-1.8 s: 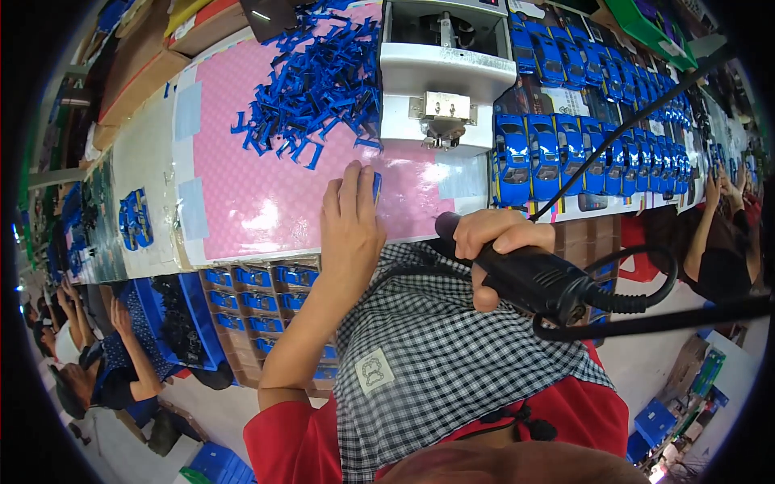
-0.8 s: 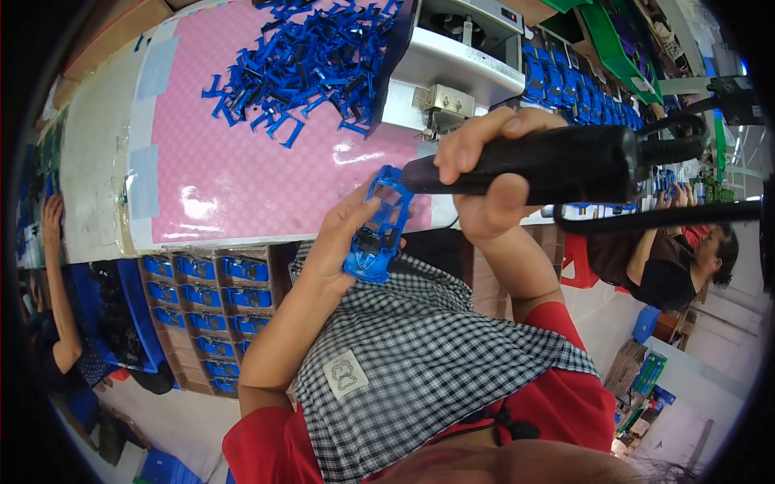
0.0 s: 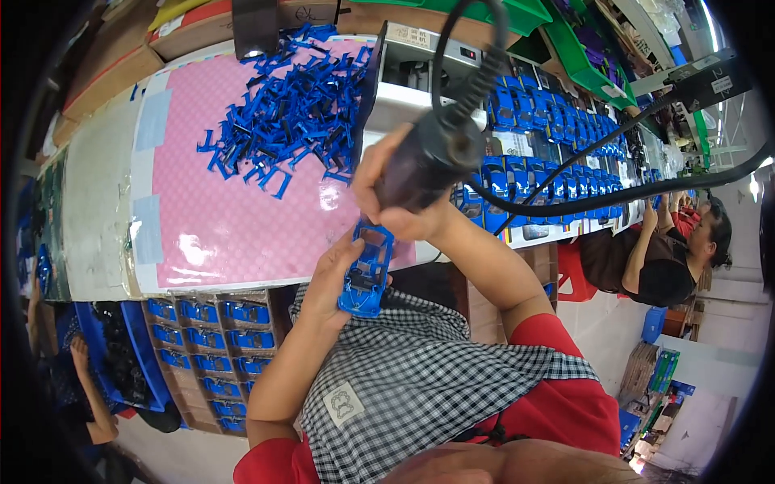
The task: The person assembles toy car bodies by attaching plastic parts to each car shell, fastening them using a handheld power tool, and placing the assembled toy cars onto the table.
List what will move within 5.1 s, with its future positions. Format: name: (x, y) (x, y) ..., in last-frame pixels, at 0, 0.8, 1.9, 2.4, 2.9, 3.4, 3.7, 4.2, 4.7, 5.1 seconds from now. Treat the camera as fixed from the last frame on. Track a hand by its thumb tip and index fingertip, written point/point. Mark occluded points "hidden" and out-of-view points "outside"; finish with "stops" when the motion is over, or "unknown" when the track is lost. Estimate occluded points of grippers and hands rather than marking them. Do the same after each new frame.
blue toy car shell: (366, 267) (367, 264) (306, 220) (305, 234) stops
black electric screwdriver: (418, 169) (546, 182) (544, 163) (469, 209) (473, 207) (462, 206) (467, 235) (473, 213) (476, 212) (499, 223)
silver screw feeder machine: (418, 97) (418, 97) (418, 97) (408, 111) (404, 110) (399, 108) (413, 128) (420, 112) (411, 111) (418, 116)
left hand: (361, 238)/(375, 225) (363, 239)/(371, 221) (305, 232)/(293, 179) (365, 98)/(356, 45) (365, 88)/(359, 36) (366, 85)/(363, 36) (377, 145)/(348, 57) (381, 101)/(362, 35) (381, 91)/(361, 41) (318, 200)/(288, 142)
right hand: (375, 231)/(373, 170) (556, 189)/(537, 130) (487, 184)/(491, 152) (460, 195)/(453, 192) (457, 202)/(450, 193) (457, 191)/(447, 193) (455, 230)/(452, 216) (452, 216)/(448, 202) (464, 220)/(450, 204) (483, 224)/(475, 205)

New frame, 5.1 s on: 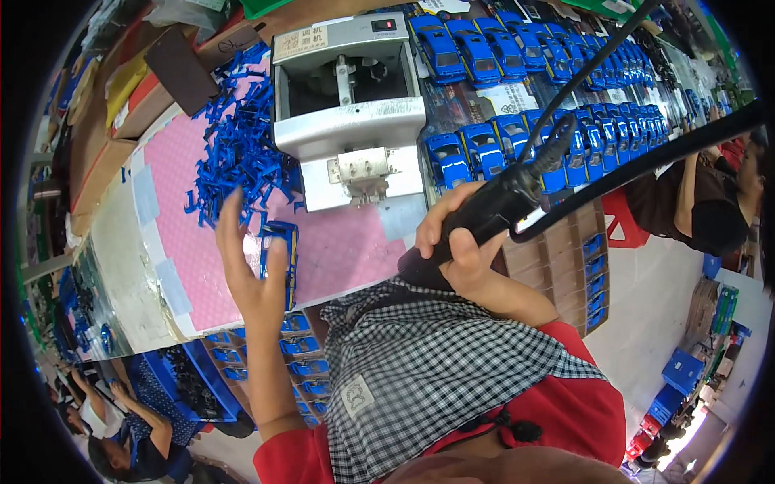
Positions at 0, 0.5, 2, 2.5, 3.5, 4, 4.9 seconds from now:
blue toy car shell: (281, 264) (262, 258) (275, 269) (275, 269) (275, 259) (353, 300) (359, 296)
black electric screwdriver: (478, 221) (477, 271) (496, 346) (493, 346) (486, 346) (461, 324) (407, 260)
left hand: (282, 240)/(238, 195) (288, 266)/(258, 239) (374, 294)/(371, 287) (371, 295)/(364, 289) (305, 265)/(258, 240) (322, 291)/(347, 260) (341, 285)/(354, 258)
right hand: (452, 232)/(451, 199) (439, 308)/(467, 235) (535, 418)/(537, 343) (526, 417)/(527, 339) (497, 415)/(509, 336) (507, 412)/(510, 305) (407, 294)/(407, 207)

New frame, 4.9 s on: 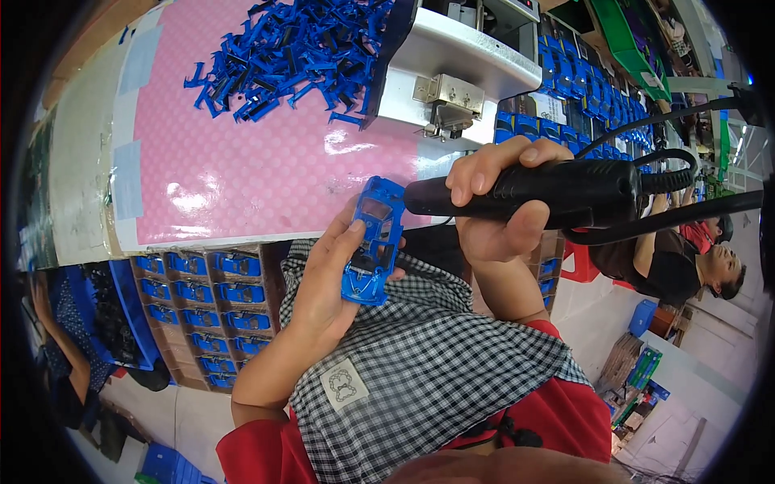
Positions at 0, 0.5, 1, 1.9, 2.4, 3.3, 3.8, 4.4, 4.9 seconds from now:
blue toy car shell: (373, 241) (374, 242) (375, 243) (349, 201) (341, 200) stops
black electric screwdriver: (527, 194) (528, 192) (533, 195) (546, 213) (556, 248) (552, 266) (551, 271) (551, 278) (546, 278)
left hand: (361, 221)/(371, 199) (362, 222)/(371, 199) (362, 222)/(371, 200) (349, 207)/(334, 158) (366, 232)/(367, 222) (369, 232)/(373, 228) unknown
right hand: (541, 222)/(525, 147) (555, 217)/(530, 145) (538, 222)/(539, 150) (590, 276)/(578, 170) (622, 335)/(611, 223) (612, 363)/(620, 250) (606, 373)/(619, 259) (608, 379)/(624, 272) (591, 389)/(616, 275)

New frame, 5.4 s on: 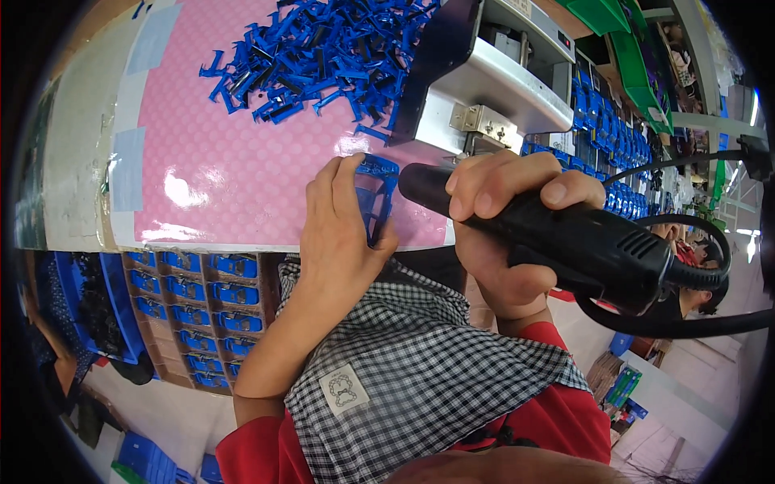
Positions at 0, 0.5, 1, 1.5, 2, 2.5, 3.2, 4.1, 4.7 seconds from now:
blue toy car shell: (375, 200) (381, 202) (383, 205) (379, 205) (348, 199) (58, 192) stops
black electric screwdriver: (539, 230) (534, 208) (531, 200) (480, 198) (532, 227) (537, 291) outside outside outside
left hand: (379, 226)/(356, 153) (383, 230)/(362, 157) (383, 234)/(364, 159) (382, 226)/(359, 158) (346, 224)/(318, 157) (97, 153)/(91, 129) (415, 26)/outside (425, 6)/outside (405, 9)/outside
right hand: (545, 319)/(557, 192) (545, 278)/(543, 161) (547, 265)/(540, 156) (431, 295)/(430, 164) (541, 276)/(536, 184) (493, 312)/(529, 273) (486, 199)/(492, 189) (483, 37)/(475, 26) (483, 51)/(481, 46)

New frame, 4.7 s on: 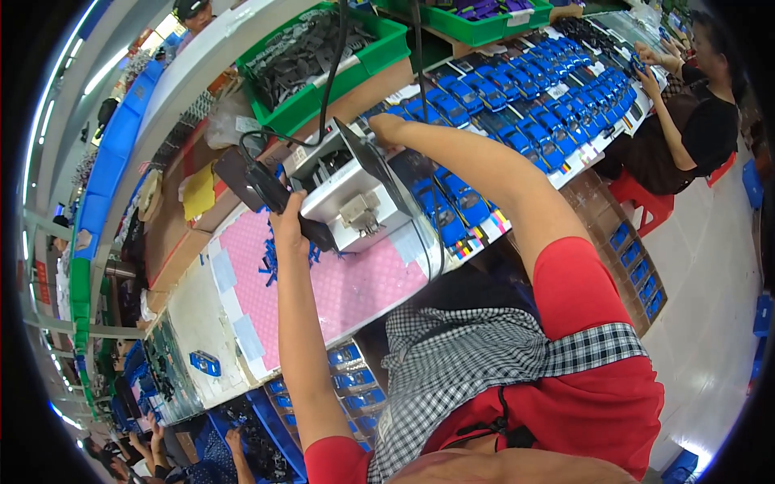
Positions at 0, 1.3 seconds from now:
black electric screwdriver: (281, 203) (293, 194)
left hand: (301, 192)/(287, 177) (307, 175)/(303, 177)
right hand: (384, 145)/(382, 142) (405, 265)/(395, 276)

